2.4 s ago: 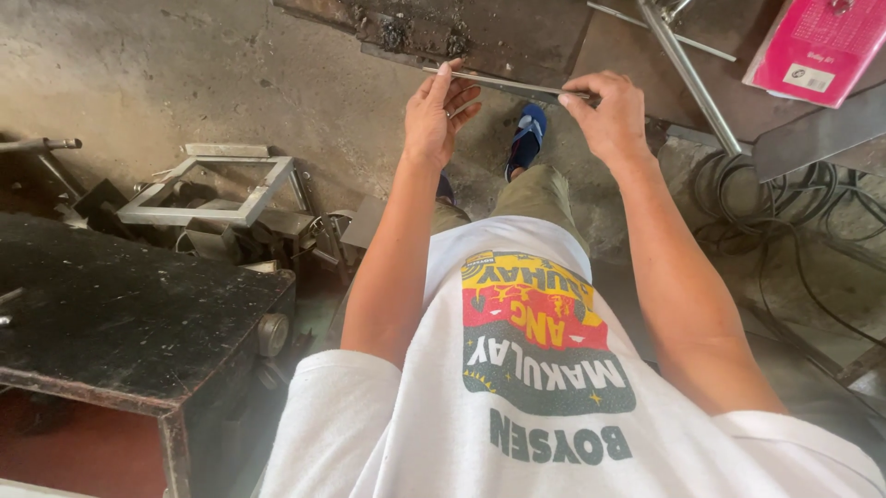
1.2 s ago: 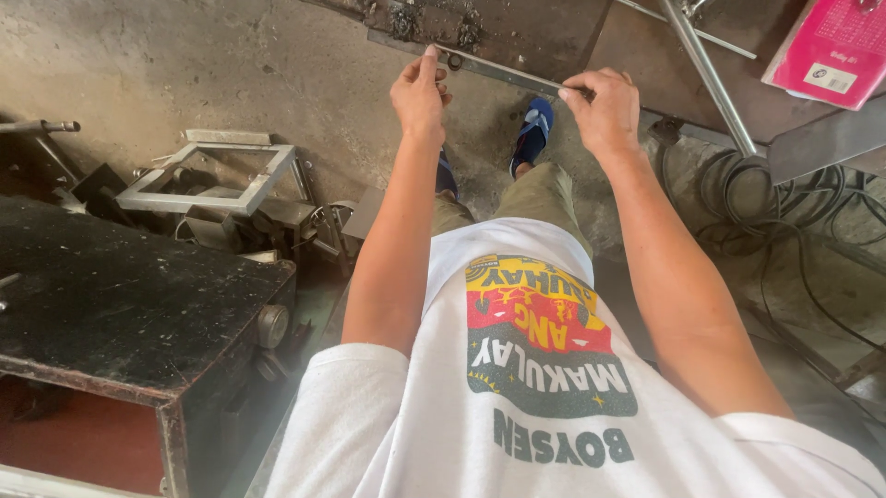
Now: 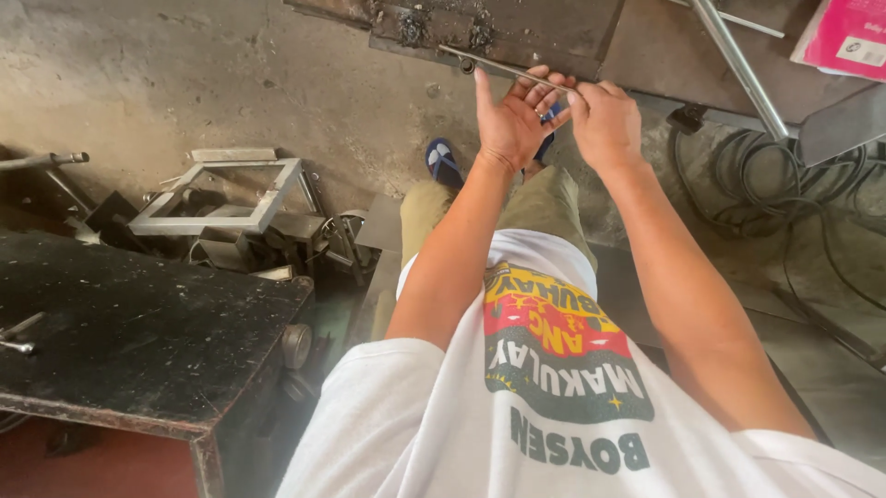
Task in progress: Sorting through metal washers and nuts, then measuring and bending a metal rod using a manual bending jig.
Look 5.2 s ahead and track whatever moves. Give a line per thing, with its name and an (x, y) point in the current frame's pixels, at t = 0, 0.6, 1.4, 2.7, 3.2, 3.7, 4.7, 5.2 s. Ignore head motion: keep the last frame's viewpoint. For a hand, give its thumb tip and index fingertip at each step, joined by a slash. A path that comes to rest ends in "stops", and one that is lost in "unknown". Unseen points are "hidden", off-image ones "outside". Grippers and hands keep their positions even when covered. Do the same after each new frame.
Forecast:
thin steel rod: (508, 69) (511, 69) (505, 64) (512, 64) (518, 69) (519, 70) (576, 131) (792, 194)
left hand: (484, 69)/(543, 72) (433, 67)/(431, 43) (431, 70)/(426, 43) (436, 74)/(422, 38) (437, 76)/(422, 38) (436, 77)/(424, 40) (511, 105)/(520, 115) (795, 176)/(788, 176)
right hand: (573, 95)/(576, 92) (571, 97)/(575, 88) (564, 90)/(567, 85) (575, 92)/(580, 91) (574, 100)/(581, 95) (574, 100)/(581, 95) (643, 171)/(648, 163) (784, 269)/(788, 260)

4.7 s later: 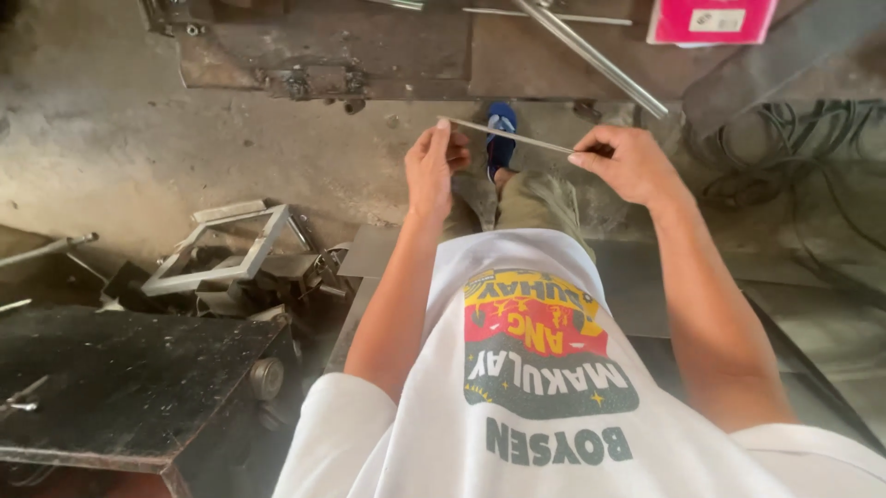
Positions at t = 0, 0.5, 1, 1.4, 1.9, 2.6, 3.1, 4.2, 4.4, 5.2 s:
thin steel rod: (511, 136) (740, 160) outside outside outside outside outside outside outside outside
left hand: (446, 122)/(460, 130) (736, 141)/(733, 143) outside outside outside outside outside outside outside outside
right hand: (580, 161)/(586, 153) (751, 235)/(757, 226) outside outside outside outside outside outside outside outside

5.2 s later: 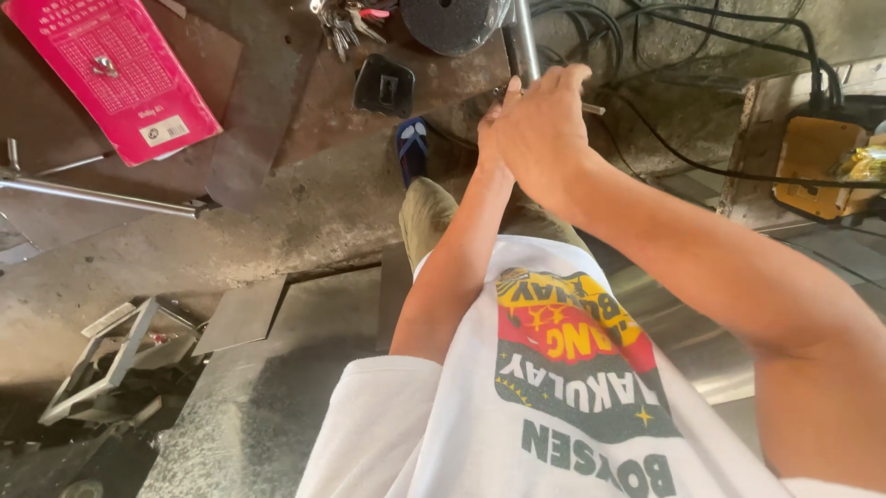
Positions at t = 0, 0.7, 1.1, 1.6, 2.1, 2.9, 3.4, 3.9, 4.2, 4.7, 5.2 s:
thin steel rod: (587, 107) (514, 108) (517, 103) (530, 115) (533, 115) (355, 158) (84, 286) (20, 298) outside outside outside
steel bending handle with two pins: (97, 196) (97, 196) (97, 196) (97, 196) (97, 196) (97, 196) (97, 196) (97, 196) (97, 196) (55, 149) (35, 213)
left hand: (506, 90)/(521, 97) (498, 95)/(509, 95) (510, 105)/(522, 106) (521, 105)/(532, 113) (520, 112)/(527, 123) (326, 186)/(346, 186) (83, 295)/(100, 274) (26, 292)/(41, 275) outside/(3, 271) outside/(7, 241) outside/(0, 234)
right hand: (533, 138)/(536, 106) (555, 149)/(554, 138) (543, 130)/(546, 135) (551, 131)/(563, 131) (557, 133)/(562, 138) (365, 164)/(389, 153) (111, 290)/(133, 273) (33, 287)/(46, 273) (61, 230)/(52, 202) (73, 188)/(77, 171) (40, 245)/(47, 234)

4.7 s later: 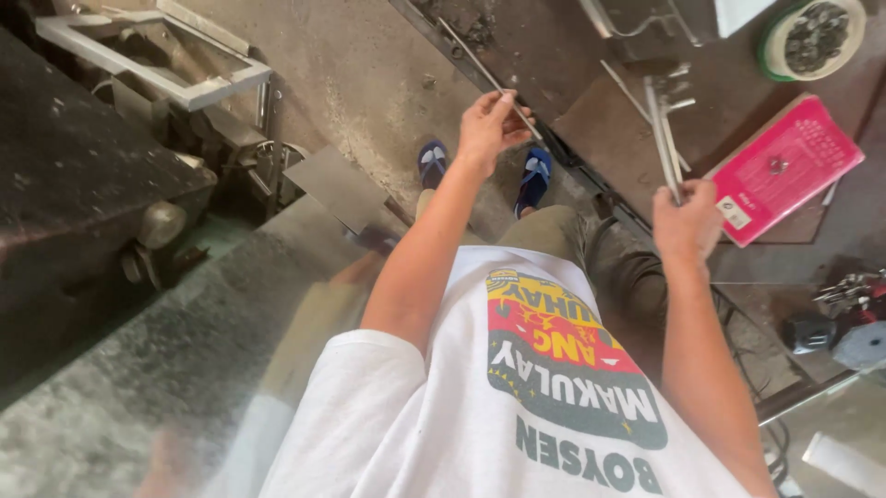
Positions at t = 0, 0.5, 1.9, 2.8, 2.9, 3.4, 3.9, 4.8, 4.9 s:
steel bending handle with two pins: (664, 142) (613, 154) (554, 91) (518, 76) (518, 76) (538, 72) (567, 65) (595, 99) (595, 99)
right hand: (662, 188)/(681, 189) (620, 196)/(638, 201) (575, 132)/(593, 133) (547, 114)/(566, 108) (546, 114)/(565, 109) (560, 111)/(579, 111) (591, 107)/(604, 100) (540, 127)/(543, 120) (539, 126)/(542, 118)

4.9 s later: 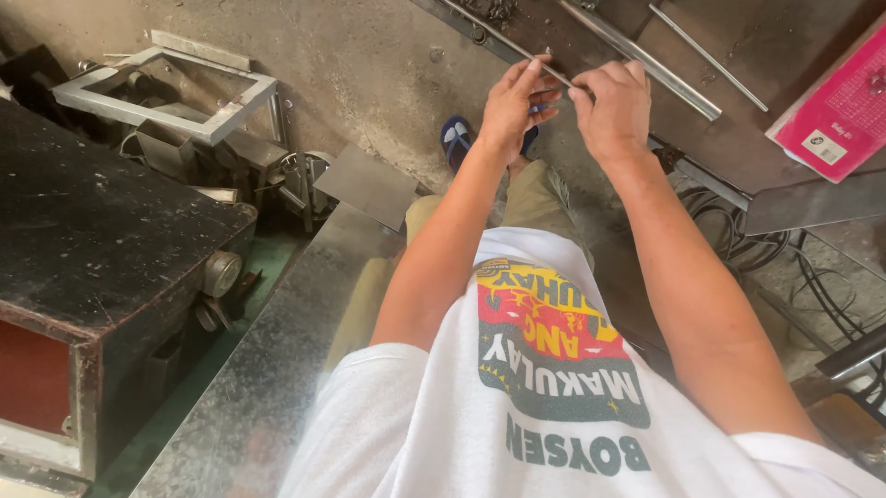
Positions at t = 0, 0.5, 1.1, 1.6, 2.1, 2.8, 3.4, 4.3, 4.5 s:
thin steel rod: (511, 44) (511, 46) (503, 41) (507, 42) (508, 40) (509, 45) (514, 48) (484, 63) (524, 61)
left hand: (534, 64)/(548, 60) (471, 63)/(483, 59) (439, 26)/(444, 14) (438, 4)/(439, 11) outside/(437, 10) (548, 66)/(550, 70) (547, 70)/(548, 71) (531, 87)/(531, 88) (569, 92)/(565, 92)
right hand: (574, 95)/(576, 86) (569, 91)/(573, 84) (560, 83)/(562, 74) (559, 84)/(562, 77) (554, 81)/(558, 75) (571, 77)/(559, 72) (688, 79)/(691, 63) (664, 140)/(668, 137) (760, 177)/(763, 175)

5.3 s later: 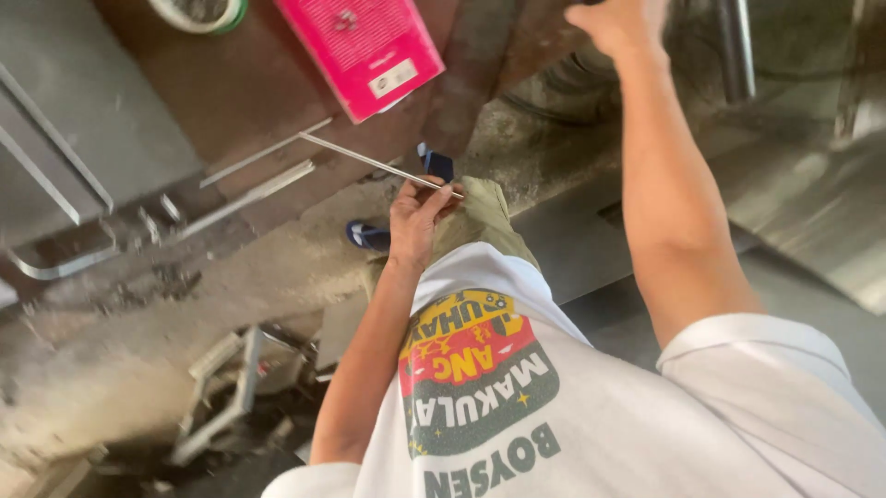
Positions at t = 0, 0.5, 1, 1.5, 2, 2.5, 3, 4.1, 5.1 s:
thin steel rod: (379, 165) (267, 298) (204, 357) (224, 278) (213, 261) (216, 253) (210, 259) (212, 252) (222, 250)
black tape measure with yellow blade: (352, 215) (313, 270) (218, 382) (291, 240) (221, 261) (219, 260) (244, 245) (254, 233) (254, 239)
left hand: (441, 186)/(435, 179) (324, 279)/(326, 268) (250, 342)/(253, 341) (253, 261)/(262, 249) (247, 237)/(261, 229) (246, 236)/(259, 226) (241, 244)/(250, 231) stops
right hand: (578, 6)/outside (339, 268)/(335, 238) (265, 358)/(223, 340) (307, 238)/(303, 205) (239, 262)/(236, 236) (240, 258)/(237, 233) (282, 241)/(257, 220) (288, 230)/(262, 209) (289, 234)/(265, 216)

